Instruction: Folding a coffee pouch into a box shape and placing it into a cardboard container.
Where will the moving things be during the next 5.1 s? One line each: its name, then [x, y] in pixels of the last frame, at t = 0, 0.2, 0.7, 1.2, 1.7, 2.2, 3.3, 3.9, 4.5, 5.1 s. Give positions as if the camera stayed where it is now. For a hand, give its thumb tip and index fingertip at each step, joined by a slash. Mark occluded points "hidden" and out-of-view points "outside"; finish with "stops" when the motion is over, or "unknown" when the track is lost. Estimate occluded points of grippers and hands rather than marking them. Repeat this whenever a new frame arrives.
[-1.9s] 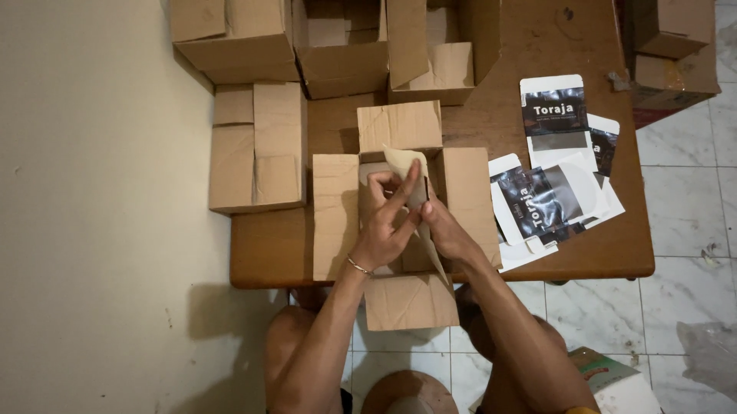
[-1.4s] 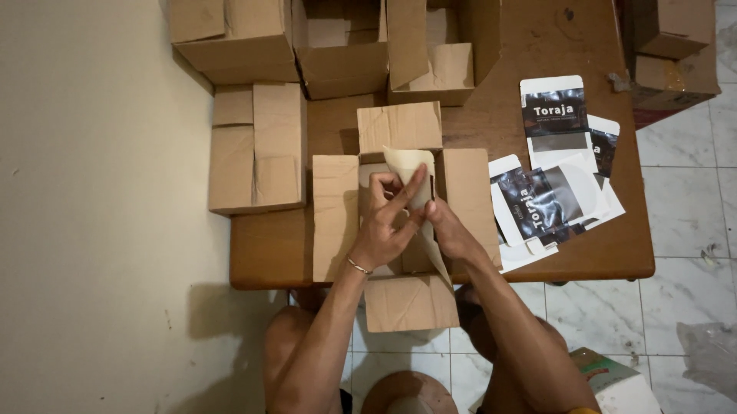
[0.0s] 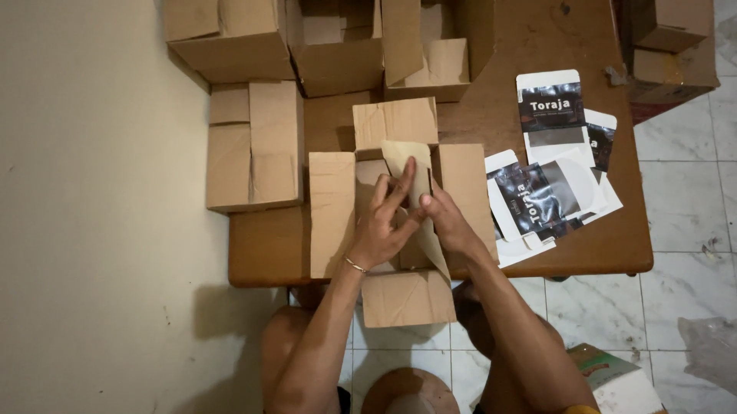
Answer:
black and white Toraja coffee pouch: [419, 202] [413, 205] [413, 200] [418, 199] [424, 198] [421, 199] [416, 202] [422, 203] [402, 194] [402, 199]
left hand: [427, 211]/[414, 162] [417, 201]/[389, 144] [407, 194]/[399, 150] [417, 206]/[411, 163] [421, 205]/[416, 165] [407, 196]/[393, 153] [397, 191]/[377, 149] [397, 192]/[376, 150] [380, 181]/[359, 146] [388, 185]/[367, 144]
right hand: [424, 198]/[410, 166] [408, 209]/[396, 176] [419, 207]/[401, 179] [420, 204]/[408, 171] [434, 206]/[410, 179] [428, 208]/[406, 188] [443, 205]/[426, 197] [460, 192]/[440, 200] [433, 171]/[425, 166] [429, 192]/[443, 138]

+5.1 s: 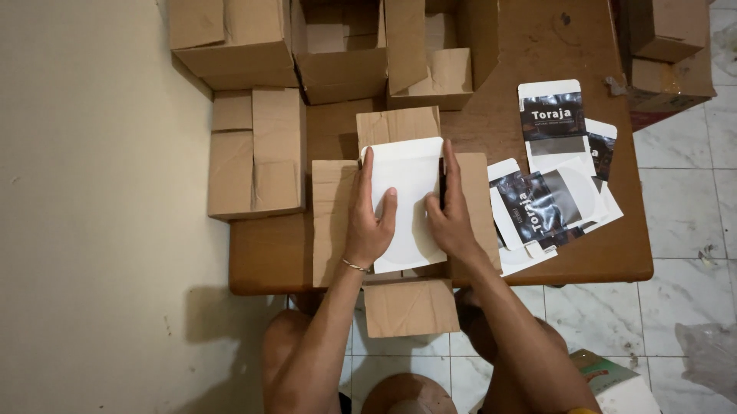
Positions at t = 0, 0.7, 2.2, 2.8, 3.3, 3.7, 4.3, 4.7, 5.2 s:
left hand: [393, 190]/[372, 148] [399, 188]/[372, 149] [411, 198]/[399, 157] [415, 198]/[393, 153] [414, 198]/[384, 151] [415, 198]/[391, 153] [416, 197]/[389, 151] [416, 199]/[392, 152] [418, 200]/[396, 151]
right hand: [432, 197]/[448, 143] [414, 189]/[450, 142] [409, 202]/[428, 153] [406, 203]/[434, 149] [405, 205]/[436, 150] [402, 205]/[429, 153] [399, 206]/[428, 153] [397, 207]/[425, 154] [394, 207]/[417, 156]

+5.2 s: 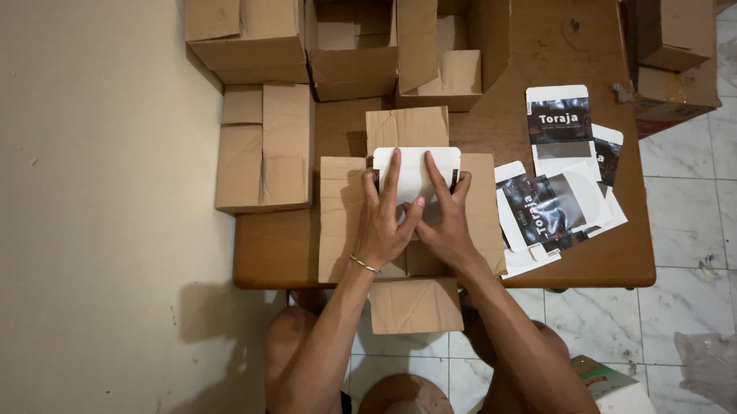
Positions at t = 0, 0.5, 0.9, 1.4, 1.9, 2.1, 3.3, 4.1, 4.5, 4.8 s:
left hand: [423, 200]/[402, 151] [423, 199]/[399, 152] [422, 201]/[394, 152] [421, 201]/[392, 153] [420, 202]/[396, 156] [421, 201]/[394, 154] [421, 202]/[396, 156] [422, 196]/[383, 146] [418, 197]/[376, 148] [419, 198]/[386, 146]
right hand: [399, 207]/[423, 156] [402, 207]/[430, 156] [401, 206]/[432, 155] [404, 205]/[435, 153] [403, 205]/[437, 152] [402, 206]/[428, 156] [407, 205]/[438, 157] [415, 198]/[453, 150] stops

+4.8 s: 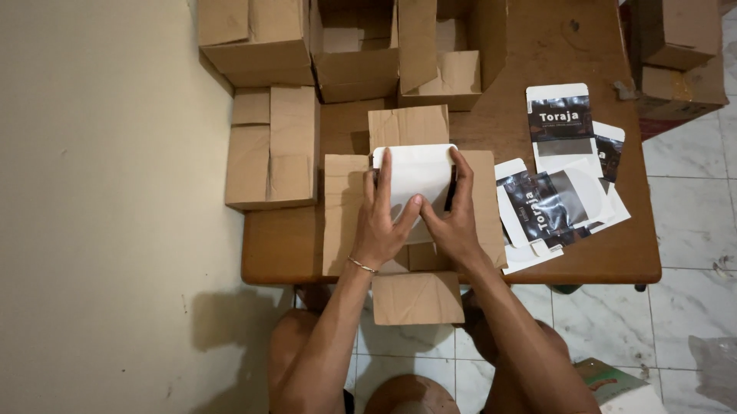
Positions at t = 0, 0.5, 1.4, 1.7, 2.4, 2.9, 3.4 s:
black and white Toraja coffee pouch: [415, 191] [408, 192] [411, 201] [402, 179] [416, 188] [429, 209] [429, 206]
left hand: [421, 200]/[389, 150] [382, 181]/[376, 160] [375, 180]/[385, 191] [366, 172]/[379, 174] [432, 217]/[431, 183] [412, 219]/[400, 184] [403, 217]/[394, 174]
right hand: [418, 200]/[452, 152] [434, 189]/[450, 152] [450, 177]/[438, 194] [427, 185]/[459, 149] [428, 209]/[424, 181] [440, 214]/[454, 210] [436, 212]/[476, 169]

